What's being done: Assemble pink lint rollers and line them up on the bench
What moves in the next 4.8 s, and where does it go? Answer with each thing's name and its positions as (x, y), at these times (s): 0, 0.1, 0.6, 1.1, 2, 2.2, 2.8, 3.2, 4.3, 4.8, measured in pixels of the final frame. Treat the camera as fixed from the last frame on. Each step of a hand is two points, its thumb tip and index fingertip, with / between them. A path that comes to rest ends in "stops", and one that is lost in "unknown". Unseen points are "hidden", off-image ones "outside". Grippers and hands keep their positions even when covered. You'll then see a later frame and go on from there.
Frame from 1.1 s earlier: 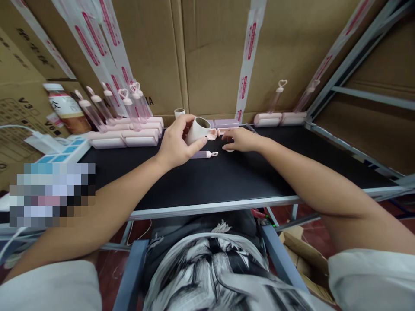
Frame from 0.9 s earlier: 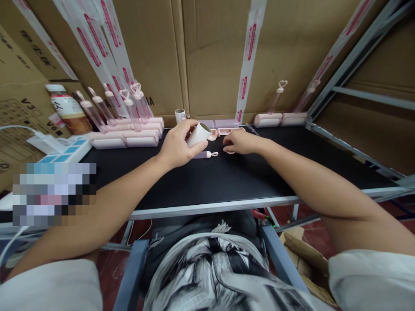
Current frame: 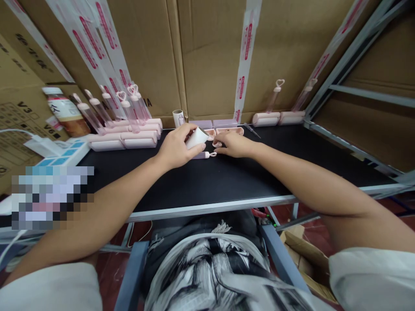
white lint roll: (196, 137) (197, 137) (200, 142) (201, 144) (198, 142) (199, 141) (195, 140) (193, 134) (211, 130) (210, 141)
round pink end cap: (217, 144) (216, 144) (222, 127) (209, 136) (202, 129) (201, 125) (185, 125) hidden hidden hidden
round pink end cap: hidden hidden hidden hidden hidden hidden (233, 138) (230, 139) (224, 119) (217, 130)
left hand: (202, 146)/(199, 132) (202, 146)/(199, 132) (205, 152)/(204, 136) (209, 154)/(206, 137) (207, 148)/(201, 129) (206, 145)/(198, 121) (197, 131)/(180, 125) (185, 117)/(176, 124) (206, 129)/(206, 140) (222, 155)/(213, 147)
right hand: (216, 150)/(215, 147) (216, 150)/(216, 149) (220, 131)/(220, 129) (211, 142)/(215, 141) (211, 152)/(212, 131) (222, 130)/(221, 120) (230, 137)/(229, 133) (231, 143)/(229, 143) (221, 131)/(221, 120) (214, 142)/(211, 131)

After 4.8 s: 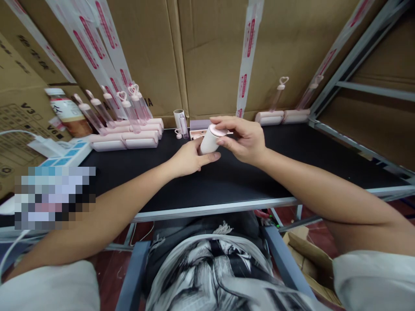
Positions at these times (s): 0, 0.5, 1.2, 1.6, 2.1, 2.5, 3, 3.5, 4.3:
white lint roll: (211, 141) (208, 135) (202, 129) (200, 129) (197, 127) (198, 128) (206, 135) (210, 139) (213, 139)
round pink end cap: (219, 130) (211, 118) (201, 111) (200, 107) hidden hidden hidden hidden hidden
pink roller frame: (226, 131) (226, 131) (231, 130) (238, 126) (234, 144) (221, 147) (218, 151) (220, 151) (225, 150)
left hand: (223, 155)/(215, 147) (223, 145)/(210, 154) (215, 137)/(210, 143) (211, 130)/(205, 149) (202, 118)/(202, 146) (205, 123)/(201, 149) (211, 131)/(208, 153) (215, 135)/(206, 159) (222, 152)/(210, 162)
right hand: (215, 143)/(212, 131) (214, 148)/(210, 112) (242, 125)/(245, 124) (251, 123)/(249, 122) (233, 122)/(229, 124) (227, 125)/(229, 127) (218, 122)/(228, 135) (221, 116)/(229, 133) (227, 114)/(230, 133)

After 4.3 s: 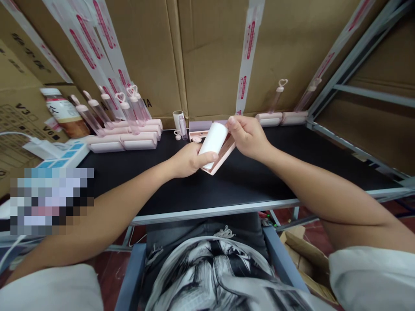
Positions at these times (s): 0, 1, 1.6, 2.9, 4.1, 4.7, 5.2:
white lint roll: (213, 143) (216, 150) (180, 122) (179, 130) (187, 114) (204, 134) (206, 138)
pink roller frame: (224, 154) (230, 153) (192, 122) (189, 131) (186, 127) (197, 143) (199, 145)
clear handle with heart loop: hidden hidden (195, 158) (209, 135) (186, 150) (177, 163) (176, 166)
translucent purple roller cover: (222, 129) (222, 129) (222, 129) (222, 129) (223, 130) (231, 130) (221, 124)
left hand: (222, 156)/(210, 165) (224, 171)/(212, 161) (195, 129)/(189, 124) (192, 141)/(186, 129) (201, 132)/(195, 138) (205, 135)/(195, 150) (206, 138)/(195, 156)
right hand: (228, 119)/(230, 137) (244, 125)/(228, 138) (206, 160)/(202, 149) (219, 143)/(207, 132) (217, 135)/(213, 130) (235, 135)/(235, 122) (222, 133)/(217, 114)

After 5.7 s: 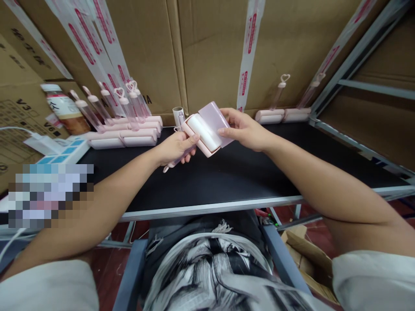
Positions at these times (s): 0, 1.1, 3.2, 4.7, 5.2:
pink roller frame: (197, 141) (199, 144) hidden (303, 116) (303, 116)
clear handle with heart loop: (174, 161) (175, 162) hidden (321, 95) (321, 95)
translucent purple roller cover: (216, 124) (211, 135) hidden (302, 122) (302, 122)
clear handle tube: (182, 119) (182, 119) (182, 119) (182, 125) (203, 126)
pink heart-loop cap: hidden (177, 130) (177, 130) hidden (185, 132)
left hand: (205, 133)/(194, 150) (208, 145)/(196, 154) (202, 143)/(201, 146) (179, 135)/(180, 136) (185, 124)/(185, 124)
right hand: (216, 134)/(212, 116) (228, 110)/(226, 104) unknown

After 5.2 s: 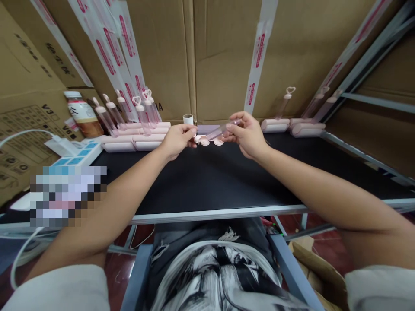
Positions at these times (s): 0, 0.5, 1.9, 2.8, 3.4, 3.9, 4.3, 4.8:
white lint roll: (188, 121) (188, 121) (188, 121) (188, 121) (188, 121) (193, 125) (192, 122) (221, 140)
clear handle tube: (216, 133) (219, 138) (215, 154) (221, 162) stops
pink heart-loop cap: (197, 138) (199, 136) hidden (204, 163) stops
round pink end cap: (219, 142) (219, 142) (219, 142) (219, 142) (219, 142) (225, 130) (235, 124) (231, 132)
left hand: (196, 130)/(197, 130) (199, 126)/(194, 133) (219, 146)/(207, 151) (208, 163)/(203, 165) (196, 148)/(195, 149) (190, 130)/(189, 117) (193, 122)/(184, 108) (222, 148)/(220, 137)
right hand: (224, 126)/(231, 120) (222, 141)/(233, 138) (213, 157)/(218, 162) (222, 144)/(218, 137) (221, 148)/(218, 145) (223, 134)/(223, 138) (231, 127)/(227, 120) (228, 137)/(234, 138)

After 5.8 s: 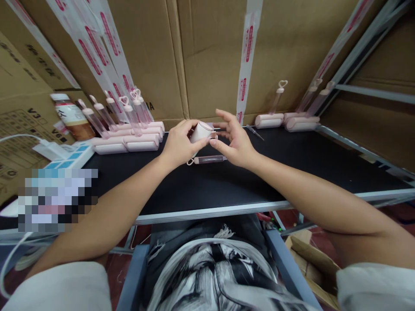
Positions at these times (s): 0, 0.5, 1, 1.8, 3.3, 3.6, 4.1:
white lint roll: (201, 134) (190, 133) (185, 129) (190, 131) (200, 133) (200, 134) (195, 134)
round pink end cap: (206, 126) (189, 116) (182, 112) hidden hidden hidden hidden
round pink end cap: (198, 140) (198, 140) (199, 144) (210, 141) (210, 138) (209, 139) (204, 150)
left hand: (208, 140)/(203, 127) (198, 127)/(191, 114) (192, 120)/(183, 114) (184, 115)/(182, 119) (192, 120)/(194, 127) (194, 117)/(194, 126) (198, 124)/(194, 115)
right hand: (209, 145)/(211, 115) (204, 146)/(199, 129) (200, 149)/(197, 144) (211, 149)/(208, 146) (204, 149)/(215, 148) (207, 152)/(210, 137) (200, 155)/(199, 130)

